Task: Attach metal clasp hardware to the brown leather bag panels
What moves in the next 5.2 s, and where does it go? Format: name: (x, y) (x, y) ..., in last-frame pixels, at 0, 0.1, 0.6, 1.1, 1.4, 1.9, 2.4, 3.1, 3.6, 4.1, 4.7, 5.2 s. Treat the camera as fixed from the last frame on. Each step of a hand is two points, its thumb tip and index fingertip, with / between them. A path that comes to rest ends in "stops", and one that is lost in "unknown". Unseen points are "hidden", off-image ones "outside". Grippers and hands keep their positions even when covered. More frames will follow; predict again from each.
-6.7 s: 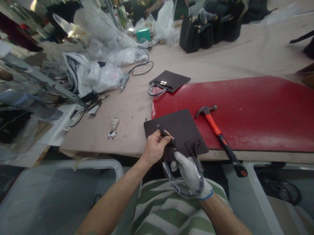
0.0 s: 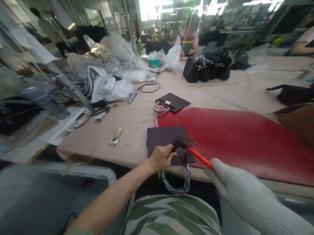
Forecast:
red and black claw hammer: (212, 166) (224, 172) (211, 151) (215, 152) (215, 152) (215, 152) (215, 152) (215, 152) (215, 152) (215, 154) (233, 153) (226, 156)
flat dark metal pronged punch: (174, 149) (175, 150) (174, 149) (141, 128) (133, 133) hidden hidden (136, 138) stops
slim round metal hole punch: (148, 136) (148, 136) (148, 136) (148, 136) (148, 136) (148, 136) (145, 136) (170, 142) (171, 144) (172, 147) stops
left hand: (174, 154)/(175, 151) (174, 153)/(175, 152) (174, 153)/(175, 152) (145, 128)/(144, 132) (133, 136)/(133, 137) (148, 137)/(145, 139) (143, 141)/(144, 137) (173, 142)/(170, 144) (171, 146)/(172, 148) (172, 148)/(174, 150) stops
right hand: (213, 172)/(219, 177) (214, 171)/(220, 177) (196, 152)/(197, 144) (176, 160)/(181, 145) (178, 156)/(184, 145) (177, 156)/(183, 145) (176, 158)/(183, 145) (176, 158)/(183, 145) (177, 159)/(182, 146) (215, 157)/(218, 153) (219, 151)/(216, 156) unknown

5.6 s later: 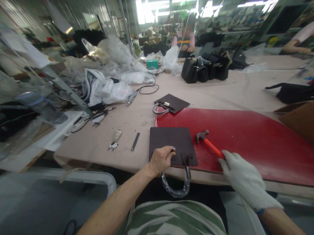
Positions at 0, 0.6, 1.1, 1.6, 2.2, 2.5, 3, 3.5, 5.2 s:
plain brown leather bag panel with handle: (172, 144) (172, 144) (172, 144) (172, 144) (172, 144) (165, 150) (103, 155) hidden hidden
brown leather bag panel with metal clasp: (172, 103) (172, 103) (172, 103) (172, 103) (172, 103) (172, 103) (172, 103) (172, 103) (181, 141)
red and black claw hammer: (225, 158) (222, 152) stops
slim round metal hole punch: (173, 150) (175, 159) (146, 140) (146, 142) (147, 145) stops
left hand: (173, 152)/(175, 153) (174, 151)/(176, 154) (145, 141)/(145, 140) (153, 148)/(149, 148) (152, 158)/(149, 162) (150, 160)/(150, 160) (86, 187)/(85, 184) (107, 167)/(107, 170) (204, 193)/(199, 187)
right hand: (220, 157)/(222, 156) (181, 163)/(181, 149) (180, 162)/(181, 149) (180, 162)/(181, 149) (183, 163)/(182, 153) (185, 165)/(187, 156) (193, 151)/(195, 145) (190, 146)/(189, 142) (181, 157)/(182, 144)

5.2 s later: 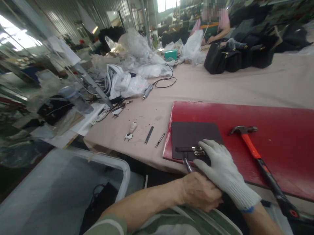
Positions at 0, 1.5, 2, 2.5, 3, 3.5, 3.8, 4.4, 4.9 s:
brown leather bag panel with metal clasp: (197, 140) (196, 141) (196, 141) (201, 150) (207, 160) (212, 157) (207, 158) (203, 158) (204, 162)
white tape-wrapped pronged punch: (132, 131) (157, 132) (170, 137) (171, 144) (174, 149) (171, 149) (169, 151) (168, 152) (168, 149)
left hand: (222, 201)/(216, 193) (160, 130)/(158, 132) (176, 143)/(175, 140) (178, 149)/(176, 147) (182, 155)/(180, 153) (178, 153)/(175, 152) (177, 154)/(172, 153) (176, 157)/(173, 155) (177, 150)/(171, 151)
right hand: (197, 157)/(199, 144) (195, 159)/(196, 145) (229, 162)/(232, 158) unknown

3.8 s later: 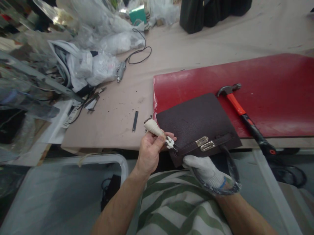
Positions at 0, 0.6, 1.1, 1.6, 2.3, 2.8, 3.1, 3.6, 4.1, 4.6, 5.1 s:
brown leather bag panel with metal clasp: (198, 127) (195, 128) (196, 132) (194, 132) (197, 131) (196, 130) (197, 130) (201, 131) (200, 131) (196, 127) (191, 118)
white tape-wrapped pronged punch: (158, 132) (157, 134) (157, 130) (159, 131) (157, 131) (157, 134) (158, 134) (157, 134) (156, 136) (157, 132) (158, 119)
left hand: (167, 133)/(162, 133) (166, 137)/(163, 135) (166, 129)/(161, 132) (168, 131)/(163, 132) (165, 130)/(162, 133) (165, 136)/(164, 135) (166, 137)/(165, 136) (165, 136)/(165, 135) (166, 139)/(168, 137) (167, 138)/(168, 134) (165, 126)/(167, 122)
right hand: (183, 157)/(183, 156) (180, 158)/(183, 158) (189, 149)/(176, 157) (183, 157)/(179, 163) (182, 158)/(179, 152) (180, 158)/(178, 152) (179, 158)/(178, 145) (181, 156)/(176, 152) (179, 161)/(172, 149) (176, 155)/(172, 154) (168, 139)/(171, 143)

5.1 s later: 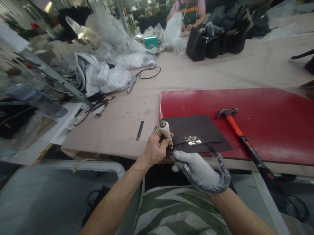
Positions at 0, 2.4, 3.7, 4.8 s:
brown leather bag panel with metal clasp: (195, 134) (184, 130) (180, 138) (178, 139)
red and black claw hammer: (242, 136) hidden (236, 139) (236, 139)
white tape-wrapped pronged punch: (166, 133) (171, 140) (163, 133) (180, 131)
left hand: (171, 140)/(172, 135) (172, 144)/(174, 141) (171, 135)/(170, 135) (188, 136)/(188, 136)

